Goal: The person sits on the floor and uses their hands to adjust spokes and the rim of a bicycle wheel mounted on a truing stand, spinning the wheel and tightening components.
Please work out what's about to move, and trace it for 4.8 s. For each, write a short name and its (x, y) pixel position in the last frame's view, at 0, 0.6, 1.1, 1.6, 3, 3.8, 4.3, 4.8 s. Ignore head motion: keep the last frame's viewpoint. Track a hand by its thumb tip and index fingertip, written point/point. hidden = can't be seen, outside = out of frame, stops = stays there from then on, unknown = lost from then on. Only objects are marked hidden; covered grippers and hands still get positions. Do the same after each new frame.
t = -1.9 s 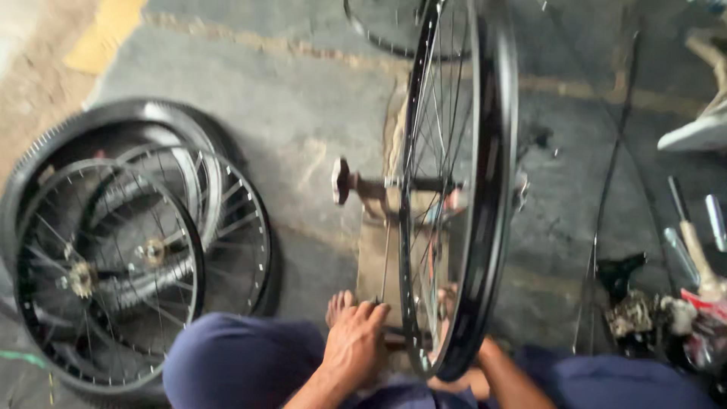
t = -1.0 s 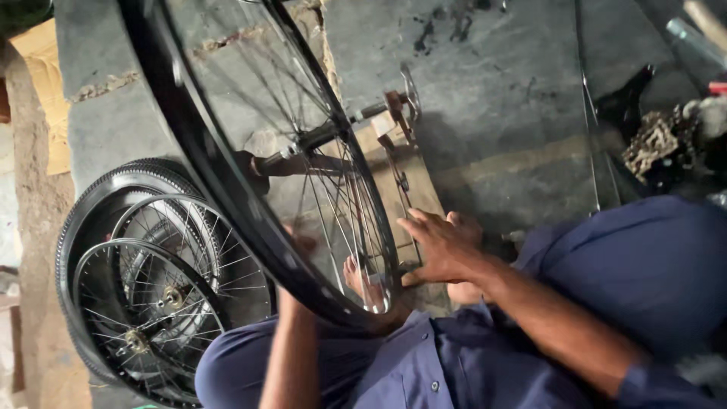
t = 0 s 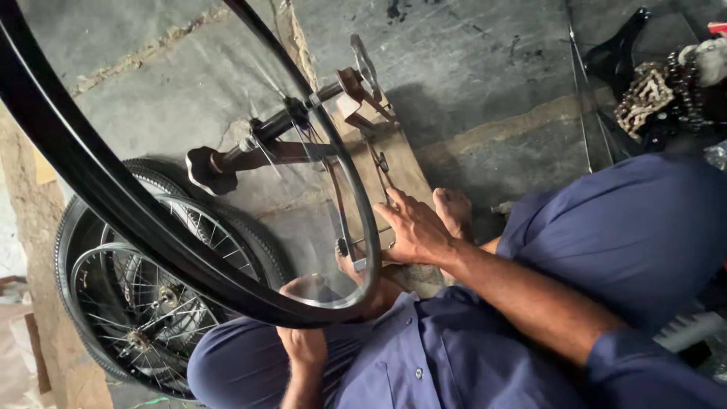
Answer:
black spoked bicycle wheel: (270, 127) (251, 136) (198, 221) (219, 219) (305, 155) (305, 155) (287, 154) (289, 162)
metal truing stand knob: (363, 66) (363, 66) (363, 66) (362, 99) (367, 112) (370, 118) (358, 129) (354, 127)
left hand: (304, 304)/(311, 283) (295, 325)/(303, 293) (304, 298)/(188, 298) (308, 333)/(224, 347) (206, 180)/(211, 184) (211, 179)/(208, 180) (203, 164)/(224, 137) (197, 150)/(232, 162)
right hand: (369, 255)/(377, 202) (367, 250)/(371, 197) (356, 244)/(346, 194) (320, 88)/(322, 76) (325, 123)/(333, 102) (340, 96)/(352, 108) (343, 143)/(336, 99) (336, 77)/(334, 66)

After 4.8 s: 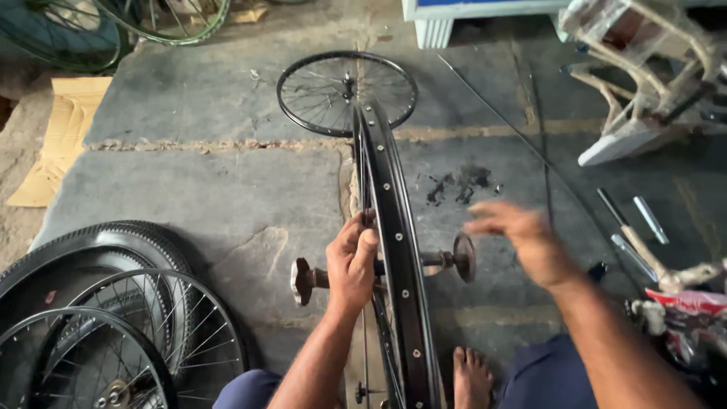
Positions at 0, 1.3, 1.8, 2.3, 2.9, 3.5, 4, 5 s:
black spoked bicycle wheel: (395, 264) (64, 291) (61, 351) (83, 321) stops
black spoked bicycle wheel: (348, 93) (348, 93) (348, 93) (348, 93) (348, 93) (341, 97) (357, 110) (386, 191)
metal truing stand knob: (465, 258) (465, 258) (486, 261) (489, 261) (461, 278) stops
left hand: (375, 227)/(371, 245) outside outside unknown
right hand: (498, 227)/(467, 218) (496, 244)/(499, 217) (468, 249)/(476, 223) (483, 225)/(476, 215) (377, 190)/(378, 162) (370, 165)/(368, 136) (361, 163)/(374, 154) (403, 253)/(396, 266)

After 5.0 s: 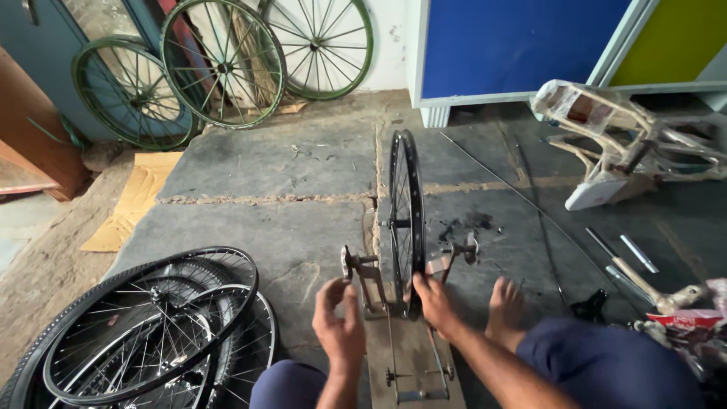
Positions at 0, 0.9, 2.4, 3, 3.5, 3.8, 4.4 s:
black spoked bicycle wheel: (406, 223) (406, 274) (414, 269) (416, 269) (417, 272) (416, 271) (407, 271)
left hand: (349, 288)/(340, 280) (412, 371)/(396, 313) (356, 310)/(327, 283) (357, 312)/(328, 284) (358, 310)/(327, 284) (354, 305)/(324, 280) (396, 256)/(391, 250)
right hand: (417, 276)/(410, 289) (412, 281)/(402, 293) (406, 288)/(405, 288) (409, 289)/(408, 286) (411, 295)/(407, 291) (409, 292)/(406, 292) (397, 295)/(400, 290)

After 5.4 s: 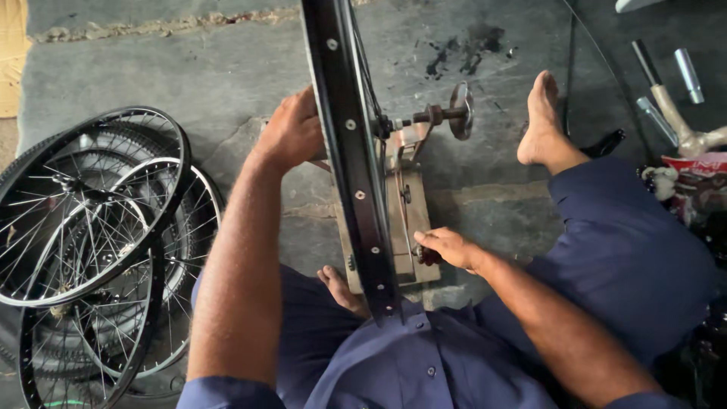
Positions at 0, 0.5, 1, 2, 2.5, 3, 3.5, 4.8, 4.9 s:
metal truing stand knob: (460, 111) (460, 111) (460, 111) (460, 111) (460, 111) (460, 111) (447, 121) (433, 121) hidden
left hand: (334, 107)/(337, 95) (330, 110)/(329, 99) (340, 118)/(329, 102) (338, 124)/(331, 106) (338, 126)/(330, 103) (347, 130)/(331, 110) (348, 133)/(331, 113) (320, 120)/(293, 120) (321, 124)/(291, 121)
right hand: (417, 234)/(418, 247) (416, 247)/(412, 235) (413, 248)/(414, 245) (423, 253)/(418, 240) (433, 239)/(426, 201) (476, 111)/(469, 99) (469, 124)/(462, 101) (424, 87)/(435, 85) (420, 104)/(427, 87)

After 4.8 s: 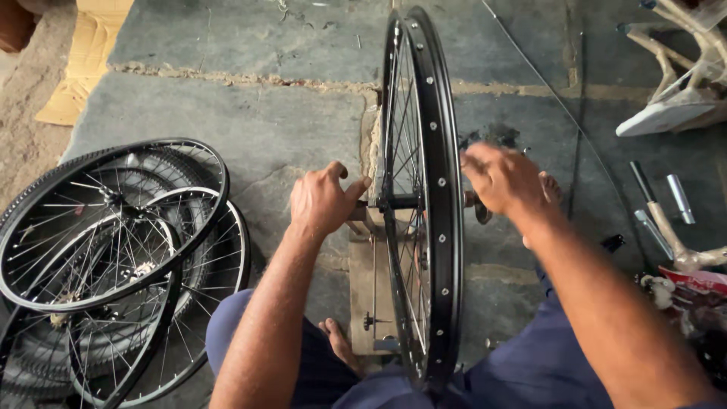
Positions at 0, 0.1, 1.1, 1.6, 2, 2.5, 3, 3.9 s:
right hand: (462, 170)/(469, 169) (462, 185)/(468, 171) (472, 179)/(483, 167) (459, 194)/(471, 172) (453, 169)/(464, 174) (454, 175)/(468, 166) (460, 175)/(480, 165) (463, 180)/(478, 175)

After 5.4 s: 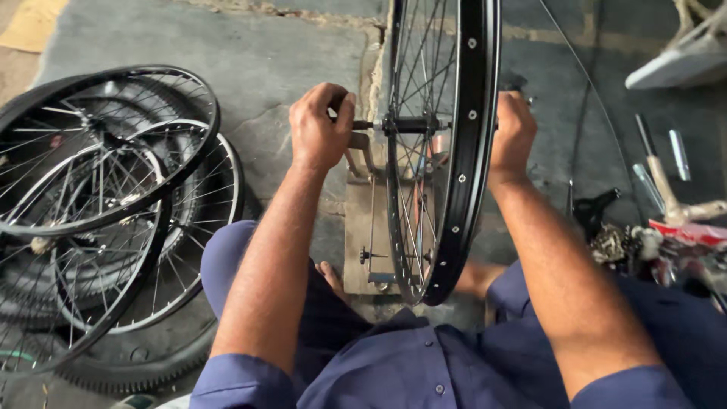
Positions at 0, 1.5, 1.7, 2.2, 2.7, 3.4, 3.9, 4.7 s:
left hand: (350, 96)/(344, 98) (355, 94)/(343, 96) (356, 92)/(343, 95) (350, 92)/(340, 87) (343, 98)/(337, 101) (354, 91)/(341, 95) (347, 90)/(337, 95) (365, 124)/(365, 89)
right hand: (479, 109)/(488, 109) (475, 93)/(487, 94) (471, 96)/(483, 89) (468, 105)/(470, 102) (466, 106)/(474, 104) (473, 103)/(478, 104) (475, 101)/(486, 105) (422, 140)/(440, 117)

